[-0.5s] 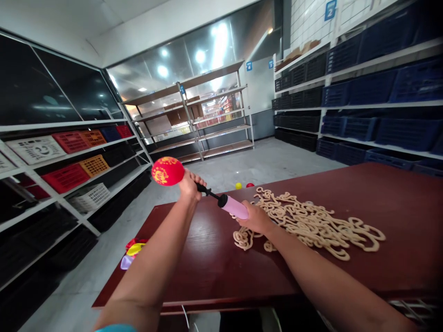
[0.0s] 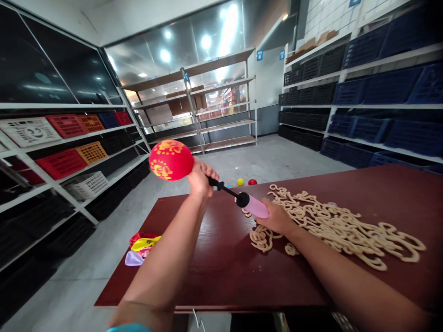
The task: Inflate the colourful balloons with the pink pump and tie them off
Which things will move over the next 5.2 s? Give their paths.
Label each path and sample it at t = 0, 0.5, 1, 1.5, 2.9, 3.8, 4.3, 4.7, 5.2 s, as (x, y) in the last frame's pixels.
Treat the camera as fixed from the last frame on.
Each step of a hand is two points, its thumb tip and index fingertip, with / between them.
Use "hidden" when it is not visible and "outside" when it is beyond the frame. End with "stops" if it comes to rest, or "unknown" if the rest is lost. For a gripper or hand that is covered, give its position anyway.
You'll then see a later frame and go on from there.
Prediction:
red balloon with gold print: (171, 160) (197, 155) (199, 136) (197, 118) (155, 149) (129, 154) (180, 187) (121, 159) (181, 182)
pink hand pump: (251, 205) (257, 200) (258, 195) (265, 190) (263, 200) (256, 202) stops
left hand: (197, 156)/(202, 173) (221, 152)/(224, 170) (228, 138)/(228, 158) (224, 125)/(224, 143) (194, 145)/(202, 164) (175, 151)/(183, 167) (211, 179)/(219, 192) (173, 157)/(181, 170) (213, 176)/(221, 189)
right hand: (257, 216)/(259, 207) (260, 215)/(261, 200) (257, 211)/(261, 200) (262, 206)/(266, 196) (262, 209)/(265, 198) (260, 213)/(261, 201) (258, 216)/(259, 204) stops

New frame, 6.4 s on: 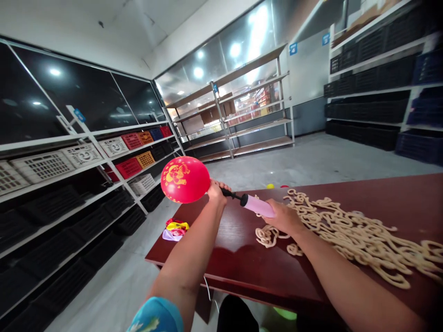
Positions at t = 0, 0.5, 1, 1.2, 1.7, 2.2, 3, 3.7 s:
red balloon with gold print: (186, 180) (176, 179) (164, 175) (159, 173) (197, 183) (159, 169) (175, 176) (191, 185)
left hand: (213, 176)/(216, 185) (202, 175)/(205, 183) unknown

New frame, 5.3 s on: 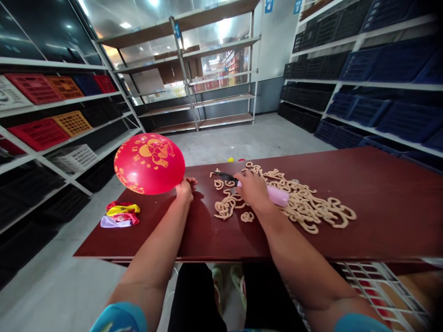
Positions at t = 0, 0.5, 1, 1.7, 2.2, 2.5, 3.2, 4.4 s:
red balloon with gold print: (150, 164) (181, 157) (212, 150) (233, 149) (222, 151) (200, 156) (188, 159) (205, 153)
pink hand pump: (260, 189) (249, 194) stops
short beige string: hidden hidden hidden hidden hidden (210, 189) (217, 179) (210, 182)
right hand: (237, 188)/(235, 179) (211, 193)/(209, 186) unknown

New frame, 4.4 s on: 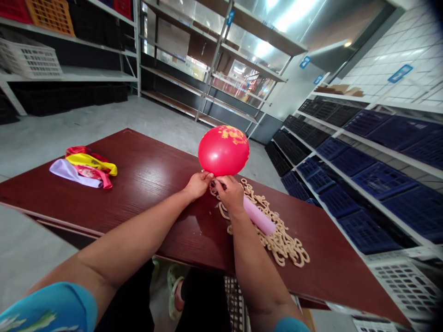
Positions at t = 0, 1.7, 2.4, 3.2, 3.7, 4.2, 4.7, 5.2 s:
red balloon with gold print: (224, 151) (236, 149) (218, 153) (213, 151) (214, 151) (219, 146) (216, 147) (213, 146)
short beige string: (214, 181) (207, 173) (204, 174) (209, 177) (212, 177) (210, 177) (207, 179) (212, 181)
left hand: (214, 174)/(214, 182) (210, 174)/(205, 176) (202, 168)/(202, 177) (207, 175)/(207, 181) (214, 174)/(212, 183) (207, 172)/(210, 177) (208, 174)/(208, 181) (215, 174)/(210, 183)
right hand: (218, 181)/(216, 180) (211, 175)/(209, 176) (208, 179)/(205, 180) (210, 178)/(210, 180) (217, 174)/(217, 177) (215, 175)/(212, 173) (211, 177)/(210, 177) (218, 174)/(219, 176)

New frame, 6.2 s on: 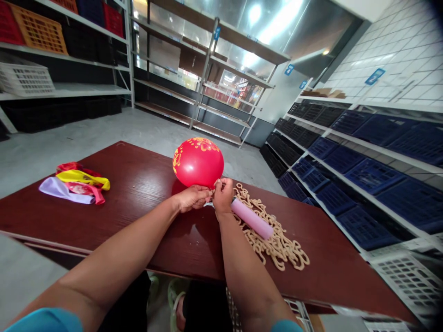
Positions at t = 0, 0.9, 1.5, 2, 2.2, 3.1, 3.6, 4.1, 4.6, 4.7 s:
red balloon with gold print: (198, 163) (209, 150) (213, 149) (213, 149) hidden hidden hidden hidden hidden hidden
pink hand pump: (248, 215) (248, 215) (248, 215) (248, 215) (248, 215) (248, 215) (248, 215) (248, 215) (242, 210) (232, 209)
pink balloon with white print: (86, 190) (86, 190) (86, 190) (86, 190) (94, 193) (182, 181) (198, 185) (193, 187) (181, 175) (179, 175)
short beige string: (213, 190) (204, 167) (214, 170) hidden hidden hidden hidden hidden hidden hidden
left hand: (214, 192)/(208, 199) (199, 162)/(197, 171) (183, 187)/(183, 187) (103, 177)/(109, 177) (92, 194)/(108, 190) (187, 172)/(187, 173) (195, 175)/(198, 184) (194, 175)/(200, 176) (184, 169)/(186, 166) (182, 169)/(183, 166)
right hand: (221, 181)/(220, 182) (209, 186)/(207, 181) (207, 187)/(206, 184) (206, 188)/(205, 186) (206, 188)/(205, 186) (206, 185)/(205, 179) (209, 184)/(205, 178) (196, 190)/(193, 186) (246, 224)/(251, 211) (237, 223)/(242, 207)

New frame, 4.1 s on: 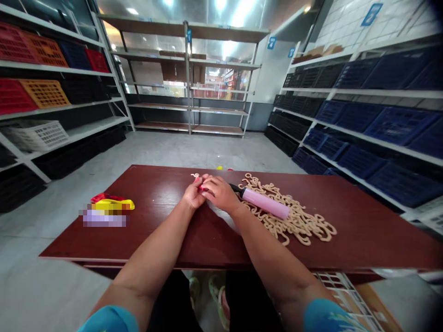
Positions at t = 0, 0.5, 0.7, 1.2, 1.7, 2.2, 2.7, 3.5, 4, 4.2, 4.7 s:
pink hand pump: (261, 201) (255, 197) (245, 198) (233, 200) (215, 190) (211, 191) (220, 184) (224, 183) (221, 184) (221, 186) (217, 187)
pink balloon with white print: (203, 188) (185, 182) (183, 182) (178, 181) (166, 181) (172, 179) (183, 154) (202, 136) (146, 95) (168, 117) (167, 138)
left hand: (202, 177)/(207, 177) (191, 174)/(192, 171) (190, 175)/(190, 171) (195, 174)/(192, 170) (183, 170)/(181, 172) (175, 169)/(176, 183) (182, 141)/(177, 154) (195, 139)/(197, 157) (149, 102)/(155, 129) (167, 121)/(163, 141) (168, 142)/(173, 147)
right hand: (206, 190)/(203, 187) (261, 209)/(264, 196) (252, 211)/(253, 195) (242, 211)/(243, 197) (222, 202)/(224, 187) (218, 204)/(220, 186) (224, 198)/(230, 188) (226, 195)/(232, 187) (225, 197)/(227, 186) (227, 198)/(228, 190) (227, 197)/(227, 190)

